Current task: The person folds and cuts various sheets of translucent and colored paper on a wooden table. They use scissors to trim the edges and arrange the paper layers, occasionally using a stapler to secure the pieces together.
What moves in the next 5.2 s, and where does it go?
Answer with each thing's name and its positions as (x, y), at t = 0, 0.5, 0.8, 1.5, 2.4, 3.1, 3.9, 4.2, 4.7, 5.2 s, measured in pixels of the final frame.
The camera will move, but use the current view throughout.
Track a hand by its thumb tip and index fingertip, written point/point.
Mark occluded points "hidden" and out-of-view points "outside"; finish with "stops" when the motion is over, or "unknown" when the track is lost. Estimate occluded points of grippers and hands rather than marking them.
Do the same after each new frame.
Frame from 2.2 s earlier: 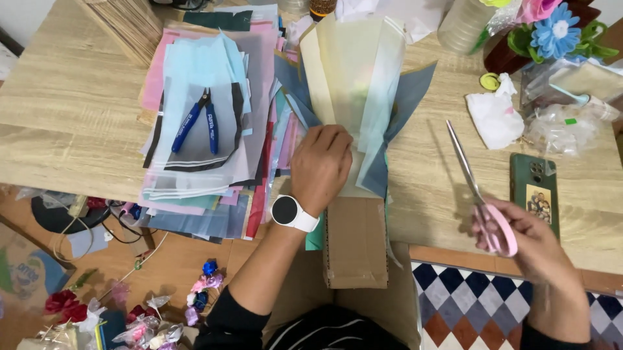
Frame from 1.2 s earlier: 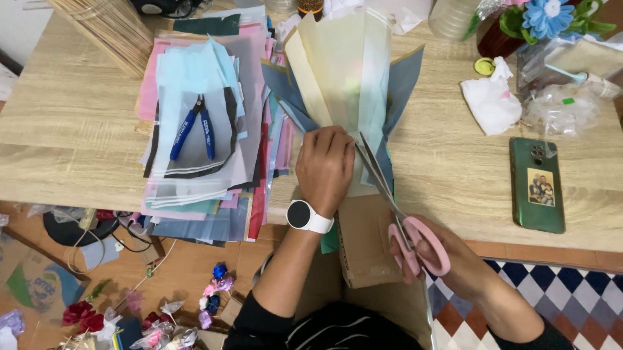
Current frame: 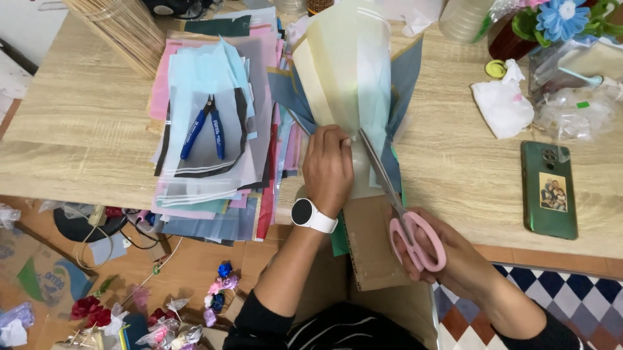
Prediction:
pink-handled scissors: (399, 208) (475, 179) (471, 172) (466, 176) stops
translucent beige wrapping sheet: (326, 70) (321, 72) (316, 80) (317, 89) (318, 91) (317, 89) (298, 102) (303, 97) (287, 106) (205, 117)
left hand: (343, 140)/(345, 142) (328, 140)/(332, 140) (327, 145)/(328, 143) (321, 156)/(321, 156) (319, 163)/(316, 161) (316, 158)/(315, 152) (328, 183)/(323, 163) (322, 172)/(316, 162) (271, 177)/(273, 179) (167, 195)/(169, 192)
right hand: (411, 226)/(403, 246) (475, 207)/(477, 183) (471, 187)/(474, 176) (342, 150)/(348, 156) (344, 148)/(347, 152) (339, 147)/(346, 151) (340, 160)/(342, 131) (341, 164)/(330, 144) (340, 165)/(336, 153) (341, 167)/(341, 153)

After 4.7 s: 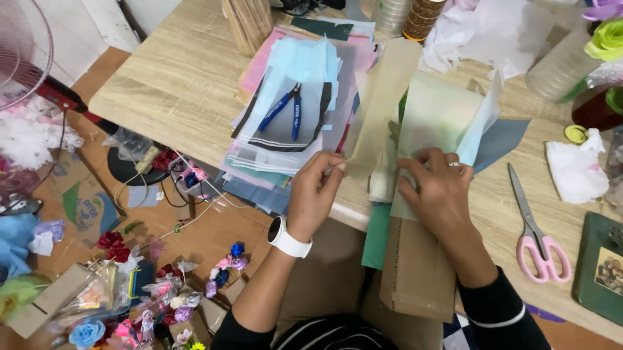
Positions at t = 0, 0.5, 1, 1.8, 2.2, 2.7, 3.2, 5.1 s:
translucent beige wrapping sheet: (382, 107) (305, 97) (336, 111) (324, 133) (309, 134) (244, 149) (265, 60) (290, 116)
left hand: (345, 166)/(346, 167) (253, 154)/(254, 151) (266, 191)/(242, 173) (216, 182)/(223, 175) (261, 185)/(285, 171) (200, 146)/(194, 120) (231, 91)/(217, 50) (336, 136)/(332, 119)
right hand: (404, 176)/(402, 165) (403, 179)/(406, 166) (330, 154)/(319, 132) (338, 145)/(329, 126) (336, 163)/(320, 143) (315, 124)/(297, 113) (306, 114)/(317, 109) unknown

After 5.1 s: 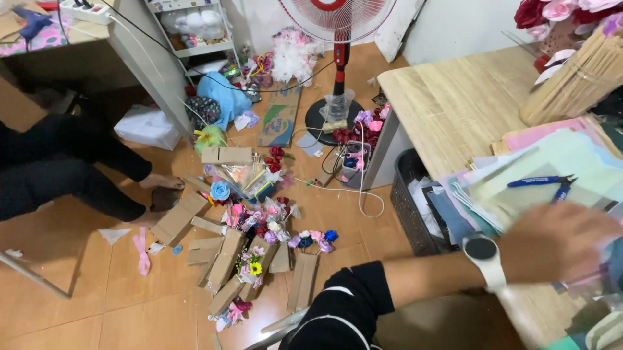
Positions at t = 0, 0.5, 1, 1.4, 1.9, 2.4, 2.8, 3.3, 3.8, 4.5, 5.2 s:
cream wrapping sheet: hidden outside outside outside outside outside outside outside outside (536, 203) (570, 284)
left hand: (594, 255)/(601, 238) (613, 323)/outside (599, 316)/outside (617, 330)/outside outside/(620, 348) (600, 313)/(601, 316) (597, 303)/(600, 307) outside (596, 272)/(596, 280) (490, 232)/(494, 219) (536, 292)/(557, 236)

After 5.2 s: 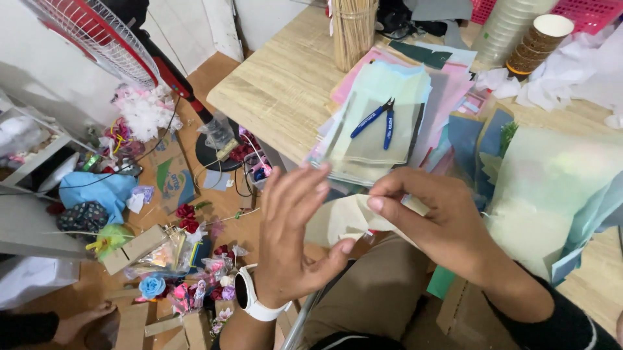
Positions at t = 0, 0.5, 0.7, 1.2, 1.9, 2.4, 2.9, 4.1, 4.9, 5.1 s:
cream wrapping sheet: (350, 219) (370, 246) (367, 263) (389, 256) (399, 246) (408, 258) (414, 262) (439, 241) (371, 168) (362, 155)
left hand: (345, 235)/(322, 188) (361, 209)/(370, 195) (349, 202)/(362, 189) (369, 209)/(382, 198) (380, 216)/(381, 219) (390, 217)/(392, 204) (386, 219)/(388, 219) (297, 183)/(297, 180) (328, 206)/(337, 198) (330, 209)/(335, 195)
right hand: (375, 199)/(376, 206) (392, 203)/(384, 195) (402, 201)/(393, 196) (389, 210)/(381, 206) (390, 208)/(389, 218) (404, 202)/(404, 212) (397, 211)/(401, 225) (470, 171)/(467, 184) (398, 102)/(399, 112) (401, 102)/(406, 98)

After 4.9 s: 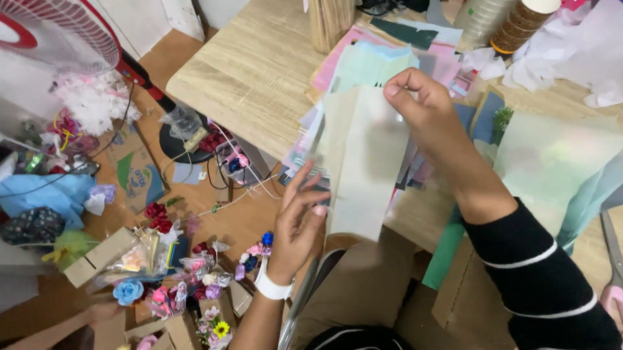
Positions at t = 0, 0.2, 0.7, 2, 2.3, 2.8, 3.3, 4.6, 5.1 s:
cream wrapping sheet: (362, 160) (353, 146) (348, 177) (418, 260) (431, 256) (431, 251) (432, 272) (422, 282) (439, 275)
left hand: (320, 209)/(328, 198) (322, 211)/(326, 195) (330, 205)/(338, 199) (410, 228)/(406, 212) (420, 234)/(416, 231) (422, 227)/(415, 228) (428, 235)/(425, 235) (420, 238)/(423, 251) (417, 243)/(426, 246)
right hand: (389, 86)/(390, 97) (389, 84)/(394, 80) (374, 192)/(363, 180) outside outside outside (511, 243)/(502, 228) (454, 240)/(442, 222) (437, 242)/(437, 242)

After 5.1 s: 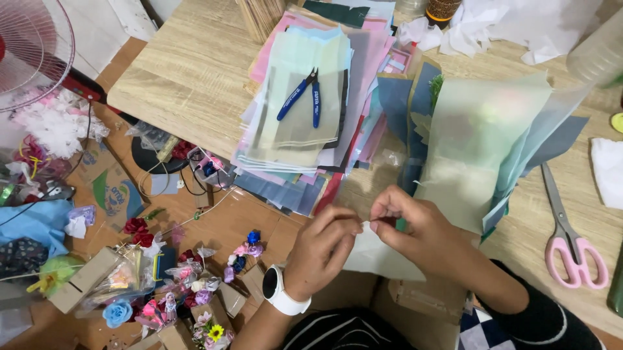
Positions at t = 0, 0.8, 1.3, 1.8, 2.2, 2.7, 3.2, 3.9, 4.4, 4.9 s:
blue-handled cutting pliers: (304, 96) (304, 96) (304, 96) (304, 96) (309, 86) (396, 9) (315, 96) (340, 95) stops
cream wrapping sheet: (380, 258) (348, 270) (319, 277) (185, 257) (153, 116) (298, 89) (311, 96) (329, 95) stops
paper-wrapped bouquet with cardboard base: (456, 194) (456, 194) (456, 194) (456, 194) (456, 194) (456, 194) (456, 194) (475, 182) (482, 185) (471, 191)
left hand: (349, 229)/(359, 231) (348, 230)/(343, 224) (303, 240)/(316, 226) (196, 245)/(188, 223) (193, 136)/(171, 107) (281, 96)/(291, 75) (282, 92)/(282, 87) (279, 81)/(272, 86) (381, 106)/(382, 91) (502, 224)/(514, 184)
right hand: (375, 225)/(376, 224) (359, 227)/(358, 228) (343, 209)/(348, 215) (339, 96)/(336, 87) (317, 112)/(320, 95) (389, 46)/(383, 35) (323, 114)/(320, 109) (443, 167)/(443, 148) (527, 196)/(544, 166) (531, 210)/(528, 214)

